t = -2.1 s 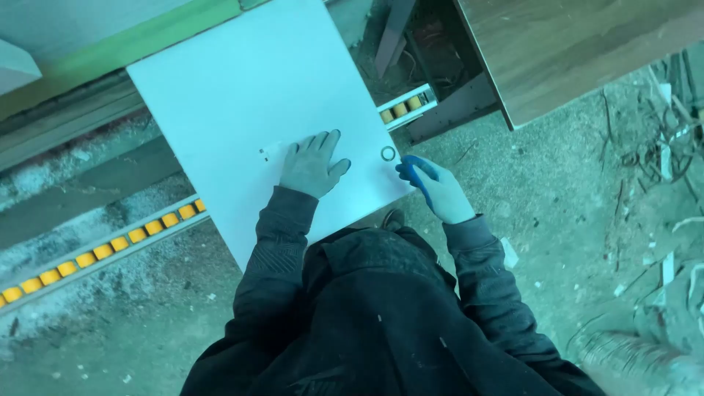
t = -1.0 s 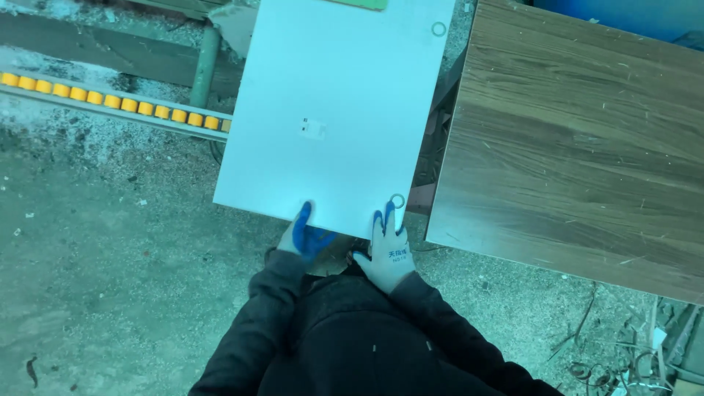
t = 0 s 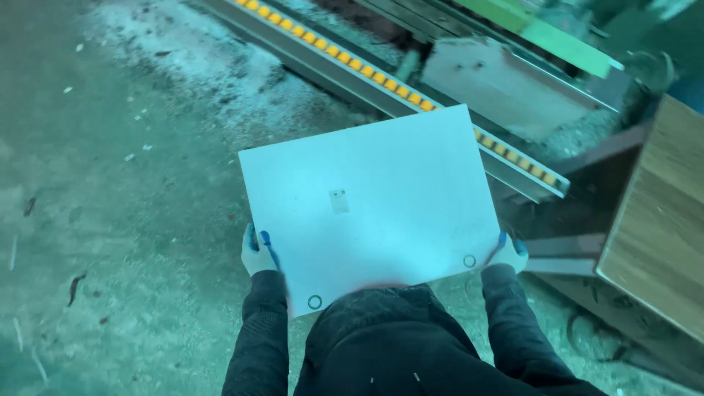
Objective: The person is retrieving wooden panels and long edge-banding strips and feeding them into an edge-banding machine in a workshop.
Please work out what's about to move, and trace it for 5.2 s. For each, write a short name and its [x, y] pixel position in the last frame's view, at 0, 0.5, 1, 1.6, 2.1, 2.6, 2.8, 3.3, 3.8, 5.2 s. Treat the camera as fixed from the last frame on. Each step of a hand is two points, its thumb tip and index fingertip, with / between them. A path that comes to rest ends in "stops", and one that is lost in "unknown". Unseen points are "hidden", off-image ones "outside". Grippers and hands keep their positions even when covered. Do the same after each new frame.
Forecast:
white rectangular panel with two ring marks: [372, 207] [309, 243] [49, 238] outside outside outside outside outside outside outside
left hand: [260, 229]/[249, 224] [175, 288]/[172, 294] outside outside outside outside outside outside outside outside
right hand: [507, 231]/[522, 239] [441, 229]/[443, 254] [48, 97]/[84, 106] outside outside outside outside outside outside outside

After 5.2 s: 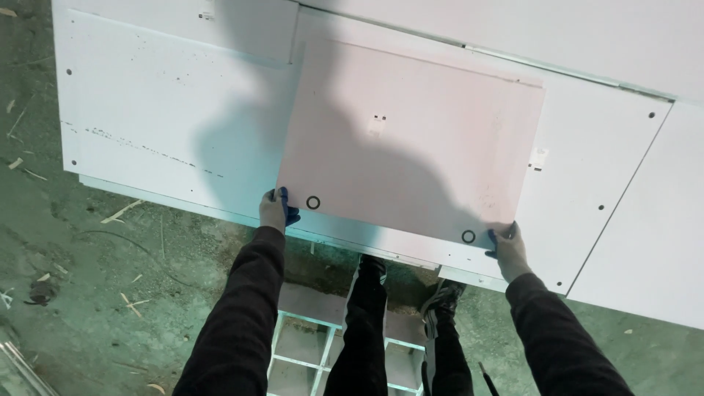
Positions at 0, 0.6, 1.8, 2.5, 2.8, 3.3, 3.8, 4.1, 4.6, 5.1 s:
white rectangular panel with two ring marks: [409, 141] [400, 112] hidden hidden hidden hidden hidden hidden hidden hidden
left hand: [284, 189]/[279, 192] [282, 167]/[270, 164] unknown
right hand: [490, 229]/[510, 219] [482, 195]/[496, 188] outside outside outside outside outside outside outside outside

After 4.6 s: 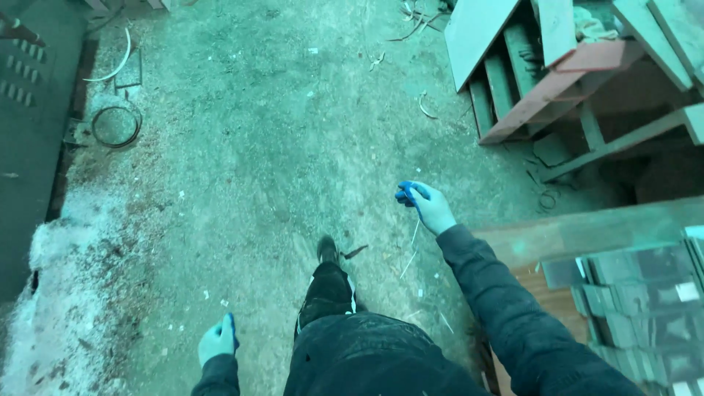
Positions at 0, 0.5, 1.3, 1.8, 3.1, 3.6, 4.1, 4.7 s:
left hand: [232, 316]/[238, 330] [261, 11]/[262, 31] outside outside outside outside outside outside
right hand: [409, 190]/[401, 187] [434, 3]/[428, 8] outside outside outside outside outside outside

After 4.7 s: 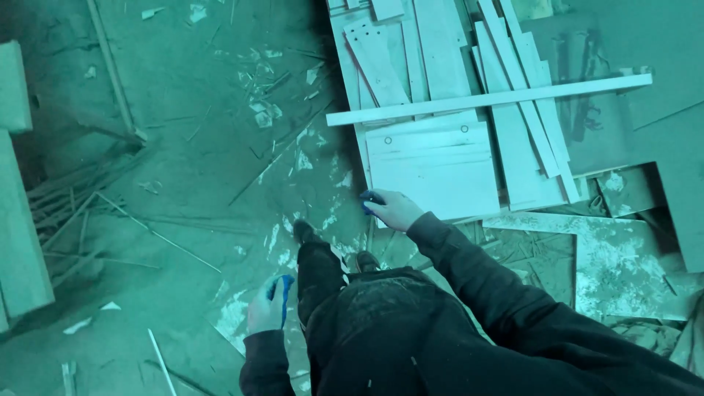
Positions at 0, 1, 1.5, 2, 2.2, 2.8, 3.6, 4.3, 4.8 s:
bundle of long narrow white strips: outside outside outside outside [402, 18] [411, 17] [410, 19] [393, 33] [392, 20]
left hand: [283, 282]/[289, 278] outside outside outside outside outside outside outside outside
right hand: [364, 204]/[364, 199] [315, 14]/[322, 21] outside outside outside outside outside outside/[324, 32] outside/[290, 31]

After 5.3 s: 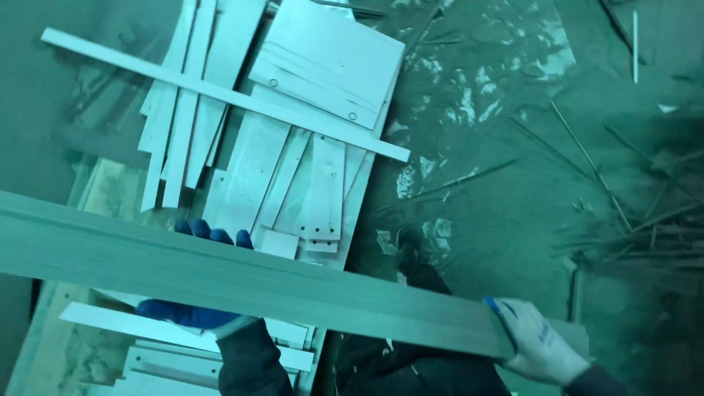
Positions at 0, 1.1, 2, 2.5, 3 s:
bundle of long narrow white strips: [242, 279] outside outside outside outside
left hand: [148, 316]/[182, 228] outside outside outside outside
right hand: [483, 362]/[483, 301] outside outside outside outside

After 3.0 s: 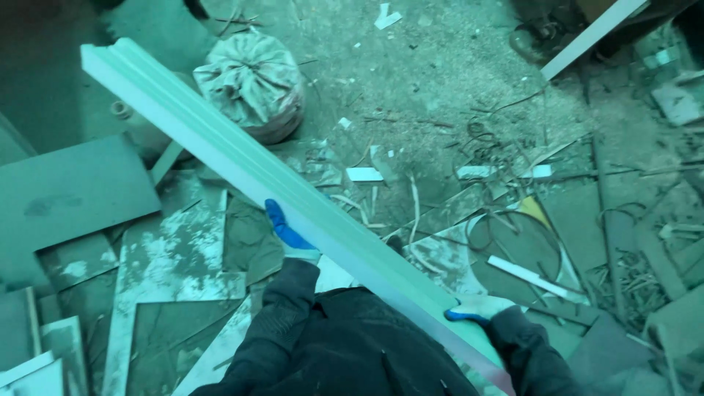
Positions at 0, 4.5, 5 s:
bundle of long narrow white strips: [303, 215] outside outside
left hand: [272, 205]/[287, 184] outside outside

